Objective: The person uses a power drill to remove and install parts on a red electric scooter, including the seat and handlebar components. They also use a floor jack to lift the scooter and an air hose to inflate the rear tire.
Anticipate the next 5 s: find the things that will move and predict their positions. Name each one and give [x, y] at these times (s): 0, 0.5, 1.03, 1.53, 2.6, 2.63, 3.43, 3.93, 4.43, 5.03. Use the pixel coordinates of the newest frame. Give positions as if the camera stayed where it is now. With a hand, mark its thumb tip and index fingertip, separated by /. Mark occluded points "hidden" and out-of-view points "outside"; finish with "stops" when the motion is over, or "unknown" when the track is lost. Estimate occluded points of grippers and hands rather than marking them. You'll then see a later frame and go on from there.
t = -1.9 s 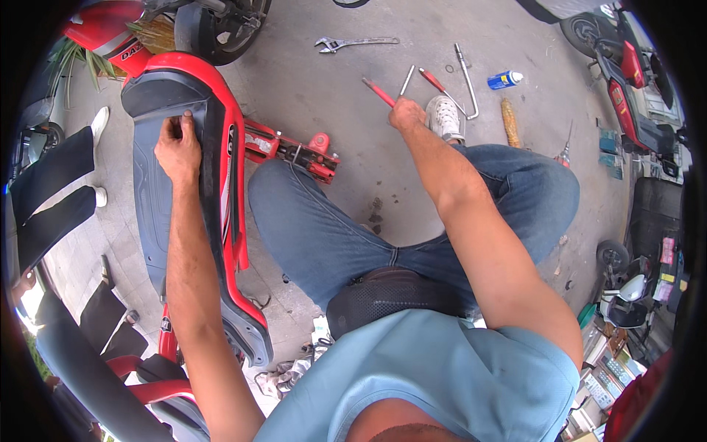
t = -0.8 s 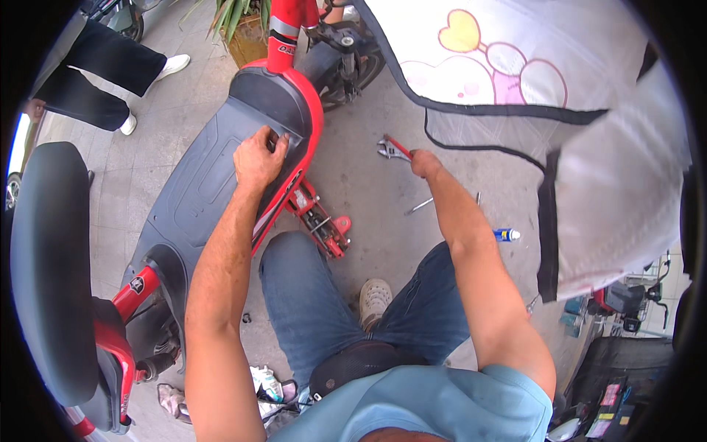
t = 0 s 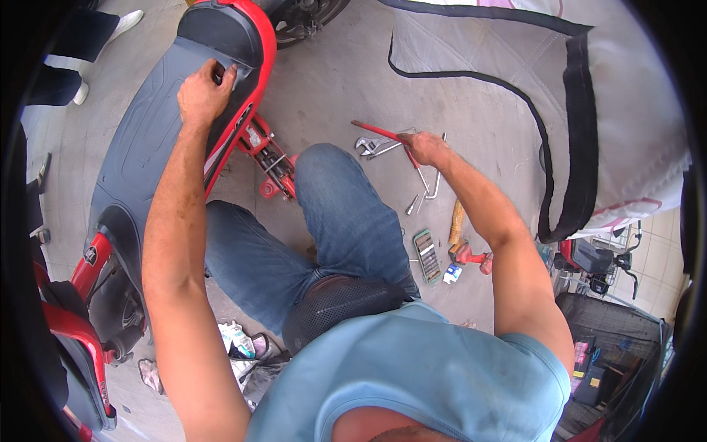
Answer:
red jack handle bar: [392, 136] [419, 165] [355, 150] [343, 209] [332, 220] [332, 220] [331, 217] [329, 214] [342, 218] [343, 222]
right hand: [414, 147]/[402, 139] [429, 168]/[427, 160] [366, 170]/[368, 162] [348, 215]/[350, 219] [336, 227]/[342, 229] [335, 227]/[342, 229] [330, 222]/[340, 232] [329, 222]/[340, 231] [339, 225]/[348, 221] [344, 226]/[354, 228]

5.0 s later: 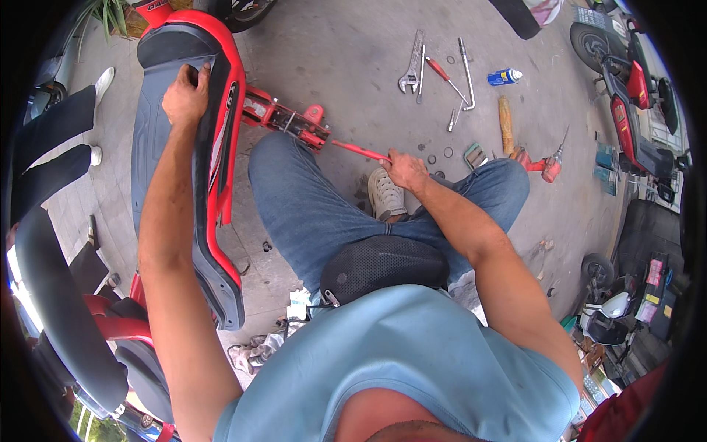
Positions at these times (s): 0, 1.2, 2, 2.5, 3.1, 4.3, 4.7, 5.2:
red jack handle bar: [378, 157] [343, 163] [402, 140] [406, 126] [469, 60] stops
red floor jack: [283, 118] [278, 120] [309, 109] [374, 50] outside stops
left hand: [208, 65]/[193, 79] [192, 80]/[184, 77] [187, 86]/[182, 87] [195, 75]/[181, 80] [200, 94]/[192, 97] [380, 101]/[367, 96] [363, 109]/[346, 105] [337, 167]/[310, 168]
right hand: [381, 161]/[394, 160] [350, 170]/[356, 168] [394, 141]/[409, 144] [404, 124]/[408, 140] [438, 35]/[443, 35] [448, 95]/[445, 94] [438, 93]/[434, 95] [397, 64]/[391, 66]

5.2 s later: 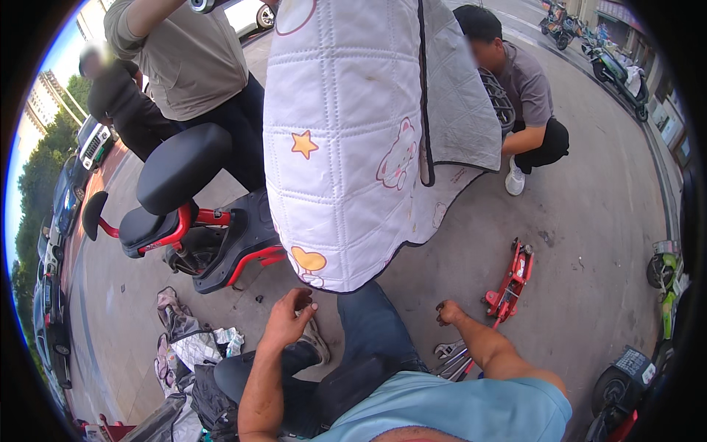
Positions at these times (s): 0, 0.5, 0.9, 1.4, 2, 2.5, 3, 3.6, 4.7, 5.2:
red jack handle bar: [473, 360] [473, 360] [473, 360] [473, 360] [473, 360] [473, 360] [473, 360] [473, 360] [487, 342] [490, 346]
left hand: [316, 306]/[309, 294] [303, 307]/[300, 295] [303, 294]/[300, 283] [313, 279]/[310, 271] [354, 266]/[354, 257] [365, 265]/[366, 256] [377, 270]/[379, 260] [377, 271]/[381, 258] [360, 277]/[362, 265] [353, 276]/[354, 266]
right hand: [441, 311]/[437, 309] [454, 312]/[453, 309] [470, 318]/[472, 316] [447, 337]/[451, 334] [427, 410]/[430, 411] [459, 397]/[468, 398] [472, 403]/[479, 408] [501, 374]/[513, 372] [482, 340]/[485, 347] [486, 342]/[486, 347]

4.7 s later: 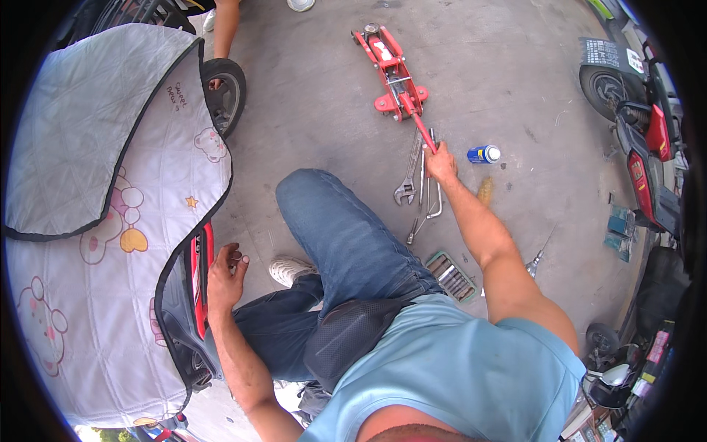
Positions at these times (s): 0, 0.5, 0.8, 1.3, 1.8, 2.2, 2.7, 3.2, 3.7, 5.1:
red jack handle bar: [433, 148] [439, 150] [448, 150] [441, 165] stops
translucent yellow air hose: hidden hidden hidden hidden hidden hidden hidden hidden [652, 321] [662, 282]
left hand: [246, 258]/[237, 246] [243, 262]/[236, 252] [240, 274]/[234, 268] [242, 272]/[236, 264] [228, 229]/[225, 215] [296, 162]/[301, 143] unknown
right hand: [427, 149]/[438, 151] [432, 148]/[439, 151] [438, 148]/[448, 144] [408, 120]/[414, 93] [398, 215]/[400, 213] [422, 237]/[433, 229] unknown

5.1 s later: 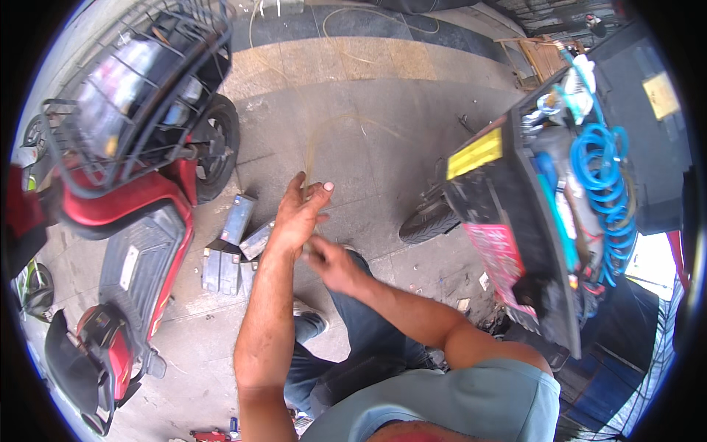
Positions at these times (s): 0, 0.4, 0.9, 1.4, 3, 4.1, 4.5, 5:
translucent yellow air hose: [310, 155] [261, 389] outside outside hidden outside outside hidden
tire inflator gun with gauge: hidden hidden hidden hidden hidden [617, 210] [617, 210] [582, 190]
left hand: [320, 192]/[297, 181] outside outside unknown
right hand: [308, 254]/[306, 241] [332, 330]/[221, 328] unknown

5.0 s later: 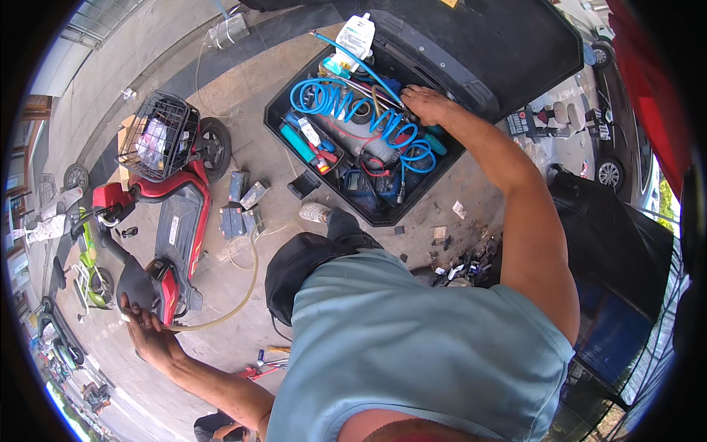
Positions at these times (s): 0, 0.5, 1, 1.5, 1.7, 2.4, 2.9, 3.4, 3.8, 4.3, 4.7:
translucent yellow air hose: [237, 306] [236, 323] [250, 430] outside outside outside outside [227, 434] [231, 425] [239, 421] [234, 413]
tire inflator gun with gauge: [411, 105] [438, 106] outside outside outside outside outside [236, 441] [244, 429] [252, 433] [253, 429]
left hand: [124, 314]/[124, 296] [170, 335]/[174, 325] [254, 427]/[245, 428] outside outside outside outside [238, 422]/[240, 420] [261, 402]/[268, 400] [266, 407]/[272, 404] [271, 402]/[271, 397]
right hand: [418, 111]/[404, 98] [502, 56]/[447, 4] [215, 436]/[198, 437] outside outside outside outside [234, 437]/[235, 436] [241, 425]/[243, 424] [250, 430]/[252, 430] [252, 427]/[253, 426]

